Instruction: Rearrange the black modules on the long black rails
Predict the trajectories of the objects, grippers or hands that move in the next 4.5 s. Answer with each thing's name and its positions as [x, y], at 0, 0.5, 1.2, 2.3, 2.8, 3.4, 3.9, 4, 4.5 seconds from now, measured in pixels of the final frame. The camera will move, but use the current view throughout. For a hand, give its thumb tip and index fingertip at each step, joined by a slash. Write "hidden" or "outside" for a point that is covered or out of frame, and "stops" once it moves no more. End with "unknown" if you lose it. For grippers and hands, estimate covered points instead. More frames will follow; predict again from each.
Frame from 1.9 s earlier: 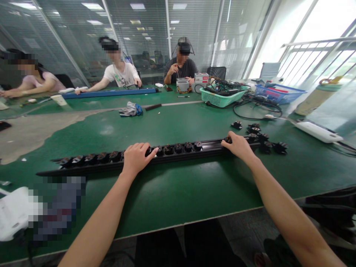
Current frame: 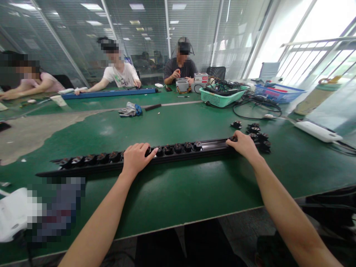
black socket module: [234, 139] [233, 139] [235, 140] [241, 139] [243, 138] [245, 138] [248, 138] stops
right hand: [228, 140]/[232, 140] [227, 141]/[232, 139] [229, 140]/[233, 141] [235, 139]/[238, 139] [237, 138]/[241, 138] [240, 138]/[244, 137] [242, 138]/[246, 136] stops

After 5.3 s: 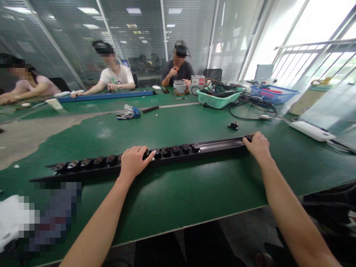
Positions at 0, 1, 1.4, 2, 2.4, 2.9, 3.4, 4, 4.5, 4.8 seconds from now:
black socket module: [250, 139] [257, 138] [263, 138] [256, 136] [264, 149] stops
right hand: [244, 138]/[251, 136] [251, 138]/[259, 137] [257, 137]/[265, 137] [251, 134]/[252, 134] [213, 142]/[213, 142] [192, 149]/[195, 146] [191, 147]/[195, 146] [192, 148]/[197, 146] stops

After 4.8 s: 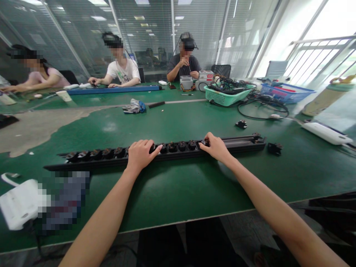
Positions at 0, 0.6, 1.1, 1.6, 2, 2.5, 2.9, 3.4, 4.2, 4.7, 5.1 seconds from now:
black socket module: [206, 142] [205, 143] [207, 142] [208, 142] [210, 142] [211, 142] [212, 141] [212, 141] [214, 142] stops
right hand: [200, 144]/[205, 142] [200, 143]/[205, 142] [202, 143]/[208, 142] [203, 143]/[208, 142] [205, 143]/[210, 142] [206, 142]/[211, 141] [207, 142]/[212, 141] [208, 143]/[212, 141] stops

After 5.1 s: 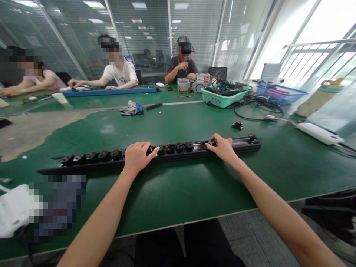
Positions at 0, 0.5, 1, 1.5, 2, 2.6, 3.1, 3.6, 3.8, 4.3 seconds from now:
black socket module: [213, 142] [214, 142] [216, 142] [217, 142] [219, 141] [220, 141] [220, 141] [221, 141] [223, 141] [226, 140]
right hand: [207, 143]/[211, 142] [208, 143]/[213, 142] [210, 143]/[215, 142] [211, 143]/[216, 141] [212, 143]/[218, 141] [213, 143]/[219, 142] [214, 143]/[219, 141] [215, 143]/[221, 141] [217, 143]/[223, 141] [219, 142]/[224, 141]

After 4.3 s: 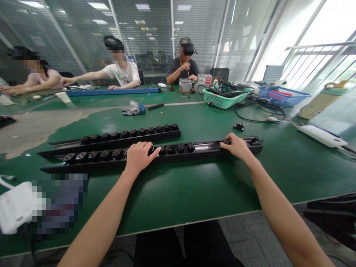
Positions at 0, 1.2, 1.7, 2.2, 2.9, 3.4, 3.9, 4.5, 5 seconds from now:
black socket module: [228, 142] [234, 141] [234, 140] [235, 141] [238, 142] stops
right hand: [221, 144]/[226, 142] [227, 143]/[233, 142] [228, 143]/[232, 141] [227, 143]/[231, 142] [231, 143]/[235, 143] stops

